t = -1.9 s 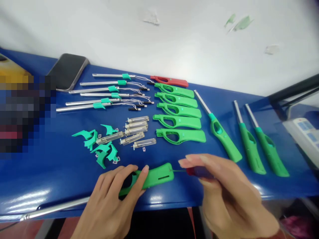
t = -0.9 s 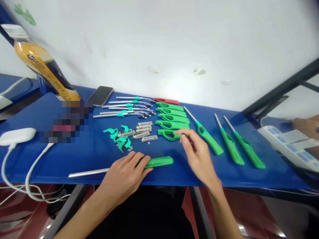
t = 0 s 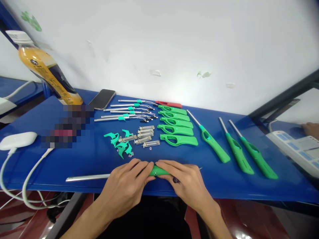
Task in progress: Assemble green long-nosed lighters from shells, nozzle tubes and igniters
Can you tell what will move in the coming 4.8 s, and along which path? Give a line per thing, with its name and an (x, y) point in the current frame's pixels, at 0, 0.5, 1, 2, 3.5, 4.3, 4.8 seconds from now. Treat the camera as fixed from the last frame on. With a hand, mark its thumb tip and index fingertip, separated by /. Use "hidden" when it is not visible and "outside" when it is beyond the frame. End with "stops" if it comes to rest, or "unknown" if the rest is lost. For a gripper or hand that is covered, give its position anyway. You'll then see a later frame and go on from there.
small screwdriver with red and purple handle: (177, 180) (183, 169) (191, 154) (177, 160) (196, 162) hidden hidden
left hand: (151, 173)/(154, 165) (139, 180)/(155, 168) (136, 185)/(156, 168) (135, 182)/(156, 168) (145, 170)/(148, 163) (144, 172)/(148, 162) (148, 174)/(150, 164)
right hand: (163, 173)/(154, 164) (227, 156)/(214, 173) (200, 153)/(197, 169) (179, 163)/(176, 159) (176, 160)/(174, 153) (169, 169)/(164, 165) unknown

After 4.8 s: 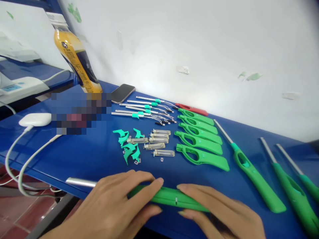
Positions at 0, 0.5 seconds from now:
left hand: (156, 202)/(160, 183) (132, 195)/(158, 186)

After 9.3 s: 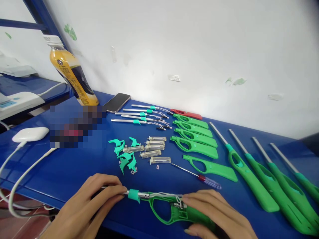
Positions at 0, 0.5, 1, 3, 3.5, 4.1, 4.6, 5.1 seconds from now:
metal nozzle tube with teal collar and wired igniter: (134, 195) (132, 194) (134, 194) hidden (134, 195) (140, 195) (138, 196) (141, 195)
teal plastic trigger: (132, 163) (132, 163) (132, 163) (132, 163) (133, 164) (162, 209) (171, 211) (175, 211)
left hand: (113, 199)/(125, 193) (123, 201)/(144, 196) (123, 196)/(147, 200) (136, 171)/(140, 158) (130, 152)/(135, 160) (140, 211)/(148, 194) (138, 212)/(163, 205) (149, 206)/(166, 207)

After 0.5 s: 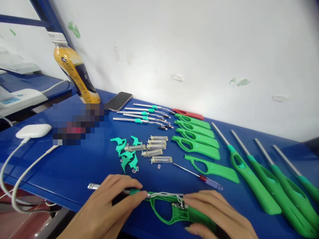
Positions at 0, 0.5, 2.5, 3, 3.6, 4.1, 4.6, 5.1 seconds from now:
metal nozzle tube with teal collar and wired igniter: (134, 193) (135, 193) hidden (136, 193) (140, 193) (139, 195) (143, 193) (142, 193)
teal plastic trigger: (133, 163) (133, 163) (133, 163) (134, 163) (164, 207) (172, 210) (177, 210) (176, 212)
left hand: (124, 199)/(145, 195) (124, 194)/(148, 198) (137, 169)/(142, 157) (132, 151)/(136, 159) (140, 210)/(149, 193) (139, 210)/(164, 204) (151, 205)/(167, 206) (150, 205)/(167, 207)

